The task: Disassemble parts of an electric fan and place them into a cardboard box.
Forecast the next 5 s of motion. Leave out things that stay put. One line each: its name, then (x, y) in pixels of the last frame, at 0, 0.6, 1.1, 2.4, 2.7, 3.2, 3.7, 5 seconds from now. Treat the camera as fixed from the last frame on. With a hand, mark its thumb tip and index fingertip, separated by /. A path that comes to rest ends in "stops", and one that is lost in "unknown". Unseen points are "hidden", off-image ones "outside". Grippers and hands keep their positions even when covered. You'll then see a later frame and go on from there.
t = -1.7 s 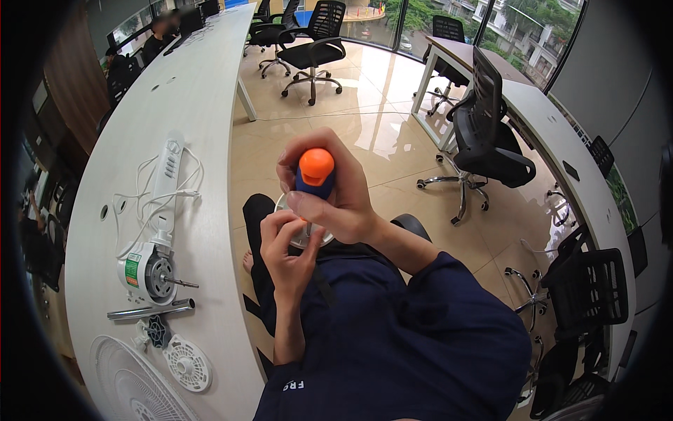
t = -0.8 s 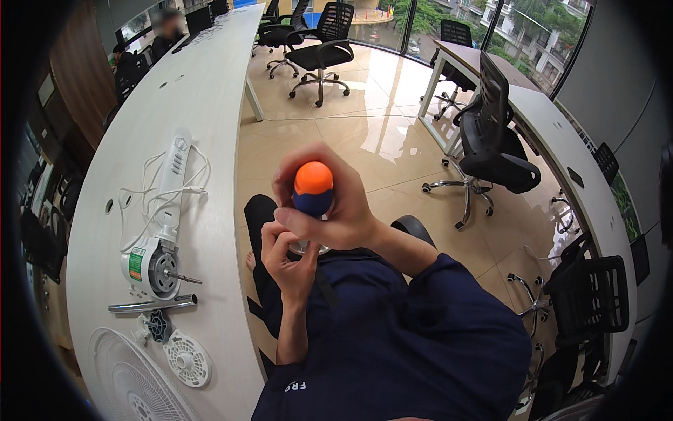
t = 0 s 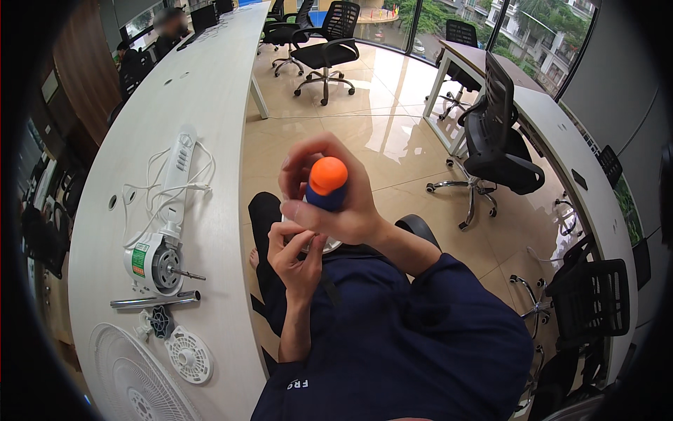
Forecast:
orange and blue screwdriver: (327, 184) (327, 186) (398, 192) (299, 193) (286, 209) (281, 211) (281, 211) (284, 207)
white fan stand column: (328, 244) (327, 246) (318, 223) (285, 243) (279, 257) (274, 256) (293, 250) (276, 255)
round perforated metal plate: hidden hidden (304, 230) (304, 230) (304, 230) (304, 230) (281, 249) hidden
small screw: hidden hidden (318, 238) (101, 235) (118, 263) (134, 285) hidden hidden
left hand: (324, 235)/(313, 236) (325, 237)/(313, 228) (322, 242)/(318, 235) (105, 216)/(99, 209) (132, 296)/(130, 294) (138, 296)/(134, 292) (284, 249)/(248, 245) (174, 341)/(172, 344)
right hand: (284, 214)/(287, 170) (286, 209)/(292, 169) (333, 214)/(348, 176) (284, 205)/(281, 201) (272, 224)/(270, 220) (266, 226)/(266, 223) (267, 225)/(267, 222) (270, 212)/(267, 216)

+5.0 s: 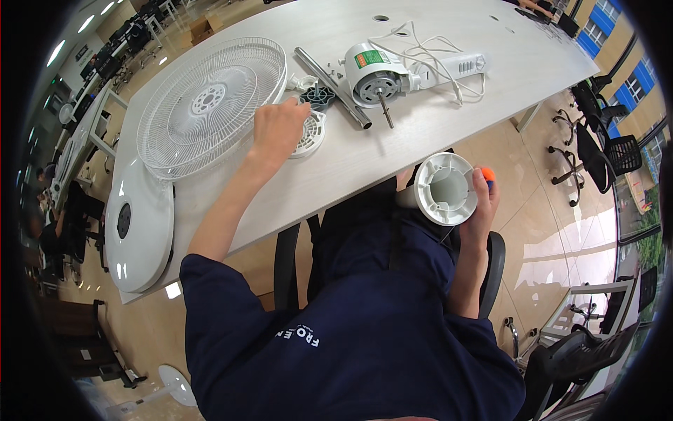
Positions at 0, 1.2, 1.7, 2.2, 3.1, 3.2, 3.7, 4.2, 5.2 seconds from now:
orange and blue screwdriver: (489, 182) (488, 183) (491, 186) (426, 145) (364, 141) (360, 139) stops
white fan stand column: (441, 191) (442, 191) (419, 195) (412, 231) (412, 247) (411, 247) (410, 250) (403, 214) (297, 347)
left hand: (305, 115)/(301, 114) (373, 200)/(381, 125) (411, 222)/(420, 164) (402, 252)/(425, 213) (398, 264)/(427, 226) (398, 266)/(426, 228) (397, 263)/(425, 232) (403, 238)/(408, 173) (340, 320)/(302, 305)
right hand: (479, 170)/(472, 170) (477, 171)/(470, 173) (500, 168)/(490, 161) (429, 160)/(448, 148) (365, 154)/(382, 148) (359, 152)/(378, 146) (416, 156)/(426, 148) (405, 211)/(408, 189) (349, 259)/(323, 259)

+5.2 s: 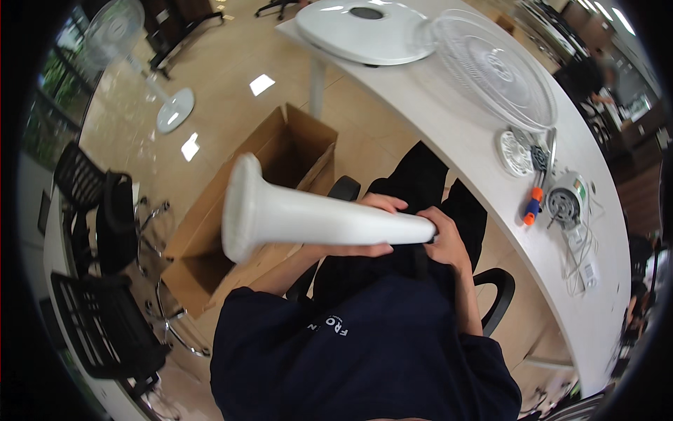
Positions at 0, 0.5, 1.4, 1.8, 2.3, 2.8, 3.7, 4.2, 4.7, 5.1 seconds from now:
white fan stand column: (321, 219) (231, 206) (285, 232) (298, 240) (298, 232) (301, 223) hidden hidden hidden hidden
white fan motor unit with cord: (572, 219) (572, 219) (572, 219) (572, 219) (572, 219) (572, 219) (572, 219) (570, 228) (574, 243) (597, 267)
left hand: (389, 252)/(395, 209) (216, 241)/(207, 217) (283, 240)/(278, 235) (296, 246)/(287, 242) (294, 245)/(288, 235) (300, 220)/(298, 211) (408, 244)/(423, 243) (440, 271)/(443, 270) (436, 275)/(439, 272) (508, 282)/(529, 271)
right hand: (424, 241)/(418, 216) (312, 270)/(300, 254) (339, 233)/(334, 218) (350, 224)/(348, 210) (344, 222)/(343, 208) (339, 221)/(339, 207) (563, 252)/(593, 222) (562, 245)/(576, 234) (566, 263)/(581, 255) (578, 297)/(595, 287)

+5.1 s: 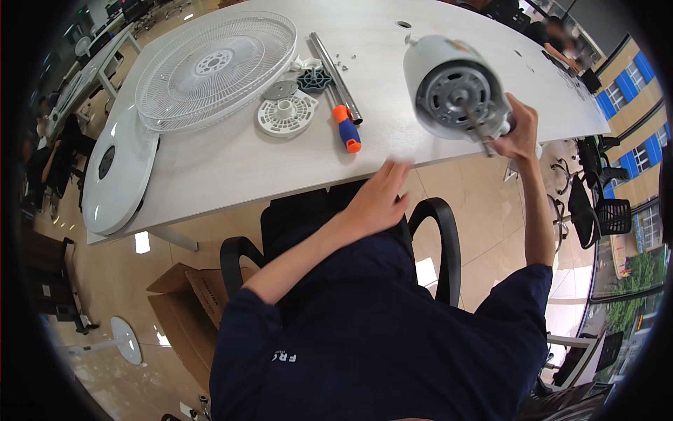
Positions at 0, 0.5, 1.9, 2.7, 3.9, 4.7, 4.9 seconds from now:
white fan motor unit with cord: (468, 97) (542, 107) (134, 240) (201, 342) (254, 323) (264, 315) (269, 320)
left hand: (407, 195)/(412, 167) (477, 159)/(469, 160) (227, 316)/(151, 290) (233, 360)/(216, 346) (259, 319)/(268, 322) (277, 320)/(274, 320) (280, 327)/(275, 327)
right hand: (483, 131)/(491, 104) (547, 143)/(534, 114) (157, 256)/(138, 255) (202, 340)/(194, 342) (277, 350)/(271, 336) stops

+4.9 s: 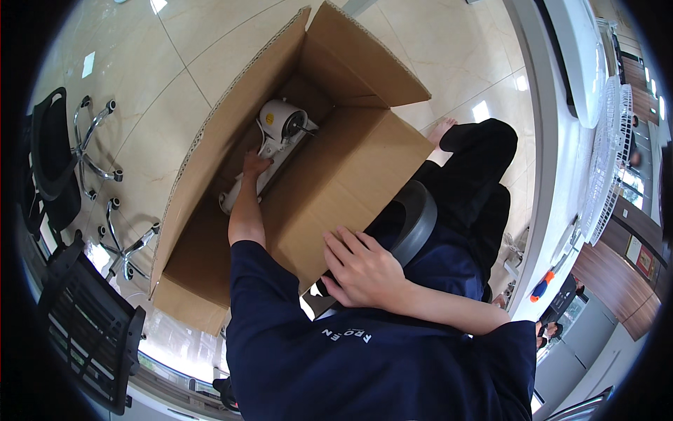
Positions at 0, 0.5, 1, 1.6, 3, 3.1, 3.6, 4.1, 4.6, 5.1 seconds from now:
white fan motor unit with cord: (272, 142) (266, 144) (294, 133) hidden hidden hidden hidden hidden hidden hidden
white fan grilles: (607, 160) (607, 160) (607, 160) (607, 160) (599, 150) (592, 137) (575, 123) (602, 148) (519, 318) (349, 285)
left hand: (273, 163)/(266, 151) (277, 149)/(261, 135) (269, 145)/(270, 135) (550, 211)/(563, 203) (588, 132)/(582, 122) (598, 132)/(586, 120) (591, 131)/(589, 113) (602, 169)/(615, 117) (230, 410)/(189, 339) (262, 355)/(256, 312)
right hand: (328, 279)/(335, 249) (328, 277)/(334, 251) (300, 261)/(298, 231) (355, 248)/(349, 220) (596, 248)/(604, 244) (605, 205)/(606, 205) (593, 182)/(589, 171) (626, 231)/(633, 216) unknown

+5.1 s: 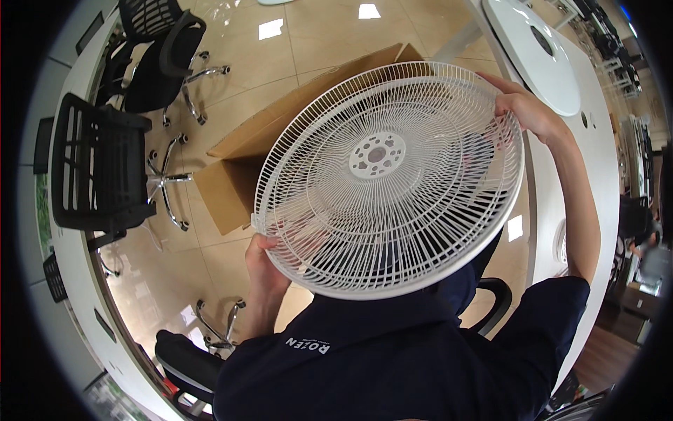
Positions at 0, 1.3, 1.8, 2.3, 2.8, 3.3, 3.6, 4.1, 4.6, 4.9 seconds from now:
white fan grilles: (387, 177) (327, 145) (330, 138) (323, 157) (320, 145) (313, 142) (316, 147) (319, 142) (326, 142) (334, 147)
left hand: (271, 240)/(290, 207) (265, 159)/(280, 164) (309, 153)/(305, 147) (325, 170)/(318, 157) (332, 163)/(326, 151) (303, 136)/(305, 146) (307, 131)/(300, 139) (309, 148)/(300, 117) (331, 139)/(329, 106) (438, 60)/(435, 36)
right hand: (500, 109)/(478, 76) (379, 110)/(383, 120) (360, 117)/(365, 127) (361, 182)/(367, 168) (366, 176)/(367, 172) (366, 173)/(367, 170) (367, 174)/(368, 172) (368, 169)/(367, 166) (379, 171)/(375, 163) (538, 134)/(556, 126)

